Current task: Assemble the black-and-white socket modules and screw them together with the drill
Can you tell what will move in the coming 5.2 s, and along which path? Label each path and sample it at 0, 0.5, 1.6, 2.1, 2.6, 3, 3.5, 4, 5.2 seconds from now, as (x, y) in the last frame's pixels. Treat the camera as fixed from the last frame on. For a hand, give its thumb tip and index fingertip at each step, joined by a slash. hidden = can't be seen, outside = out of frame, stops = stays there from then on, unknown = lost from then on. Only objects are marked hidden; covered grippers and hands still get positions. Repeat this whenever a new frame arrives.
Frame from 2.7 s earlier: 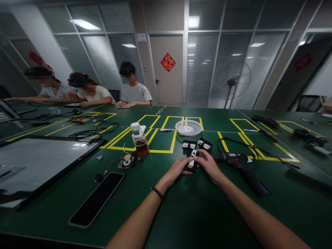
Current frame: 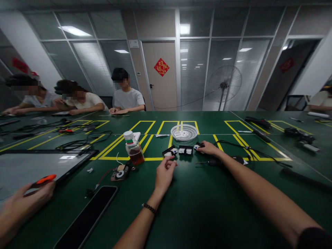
black-and-white socket module: (202, 149) (203, 148) (190, 171) (193, 174) (194, 181) (189, 183) (178, 163) (177, 163) (173, 159)
black cordless drill: (234, 164) (234, 164) (234, 164) (234, 164) (234, 164) (234, 164) (236, 165) (242, 159) (230, 173)
left hand: (176, 160)/(175, 156) (179, 163)/(178, 158) (188, 170)/(189, 167) (191, 175)/(192, 168) (196, 189)/(200, 184) (193, 184)/(197, 182) (177, 161)/(180, 161) (177, 162)/(180, 160) (175, 160)/(175, 157)

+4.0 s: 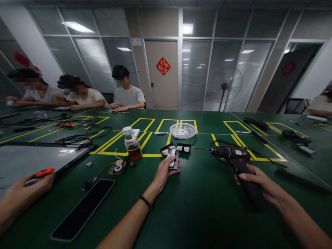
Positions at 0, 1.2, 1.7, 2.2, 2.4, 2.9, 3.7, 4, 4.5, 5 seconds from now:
black cordless drill: (236, 156) (223, 169) (221, 171) stops
left hand: (173, 158)/(176, 157) (171, 157)/(171, 154) (172, 157)/(171, 154) (172, 157)/(171, 155) (172, 158)/(172, 155) (174, 159)/(171, 155) (174, 160)/(168, 156) stops
right hand: (239, 175)/(232, 167) (216, 180)/(210, 180) (214, 181)/(209, 181) (215, 180)/(208, 180) (215, 180)/(208, 180) (215, 180)/(210, 181) (215, 181)/(210, 183) (214, 181)/(208, 183) (213, 182)/(209, 184) (214, 181)/(212, 188)

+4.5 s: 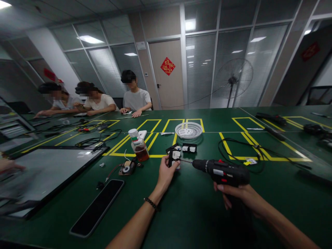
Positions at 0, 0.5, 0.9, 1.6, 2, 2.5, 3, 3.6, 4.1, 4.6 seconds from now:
right hand: (221, 186)/(216, 188) (221, 185)/(220, 193) (221, 185)/(221, 193) (222, 184)/(222, 193) (222, 183)/(217, 186) (221, 186)/(215, 188) (221, 186)/(214, 187) (220, 187)/(218, 193) (220, 187)/(221, 197) (220, 186)/(220, 194)

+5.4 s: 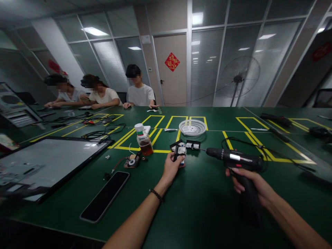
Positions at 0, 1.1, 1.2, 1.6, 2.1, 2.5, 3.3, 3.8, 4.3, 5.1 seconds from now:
black-and-white socket module: (180, 153) (186, 161) (186, 161) (186, 161) (186, 161) (186, 161) (184, 158) (185, 157) (185, 157) (188, 160)
black cordless drill: (241, 163) (236, 167) (236, 167) (236, 167) (236, 167) (235, 167) (244, 162) (250, 161) stops
left hand: (184, 155)/(179, 153) (188, 159)/(190, 160) (188, 159)/(190, 160) (188, 159)/(190, 160) (187, 159)/(190, 160) (186, 158)/(189, 159) (185, 157)/(187, 158) (189, 161)/(184, 155) (190, 161)/(185, 155) (194, 168)/(187, 155)
right hand: (234, 169)/(228, 174) (230, 175)/(225, 181) (230, 174)/(225, 181) (230, 175)/(224, 182) (230, 175)/(224, 182) (229, 176)/(223, 182) (239, 170)/(231, 172) (248, 161)/(252, 170) (215, 163)/(216, 165) (190, 160)/(193, 168)

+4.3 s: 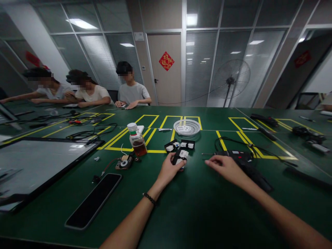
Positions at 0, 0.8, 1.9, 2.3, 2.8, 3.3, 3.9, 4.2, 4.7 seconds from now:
left hand: (186, 161)/(180, 155) (189, 167)/(182, 155) (187, 166)/(182, 155) (188, 164)/(184, 158) (189, 164)/(188, 159) (186, 160)/(187, 159) (183, 157)/(186, 160) stops
right hand: (210, 161)/(211, 164) (185, 159)/(188, 168) (187, 161)/(189, 170) (188, 159)/(188, 168) (189, 158)/(190, 167) (192, 154)/(189, 166) (189, 158)/(186, 167) stops

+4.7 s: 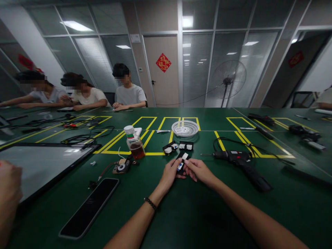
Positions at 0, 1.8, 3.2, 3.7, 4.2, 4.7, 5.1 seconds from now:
black-and-white socket module: (182, 163) (176, 158) (173, 155) stops
black cordless drill: (240, 160) (256, 138) (232, 164) (230, 164) (230, 164) (230, 166) (229, 168)
left hand: (181, 159)/(184, 162) (174, 156)/(178, 156) (177, 157)/(173, 154) (177, 157)/(173, 154) (179, 159)/(171, 154) stops
right hand: (186, 161)/(185, 169) (258, 159)/(253, 149) (229, 179)/(223, 175) (227, 179)/(221, 176) (227, 178)/(220, 174) (226, 181)/(222, 177) (225, 183)/(221, 178)

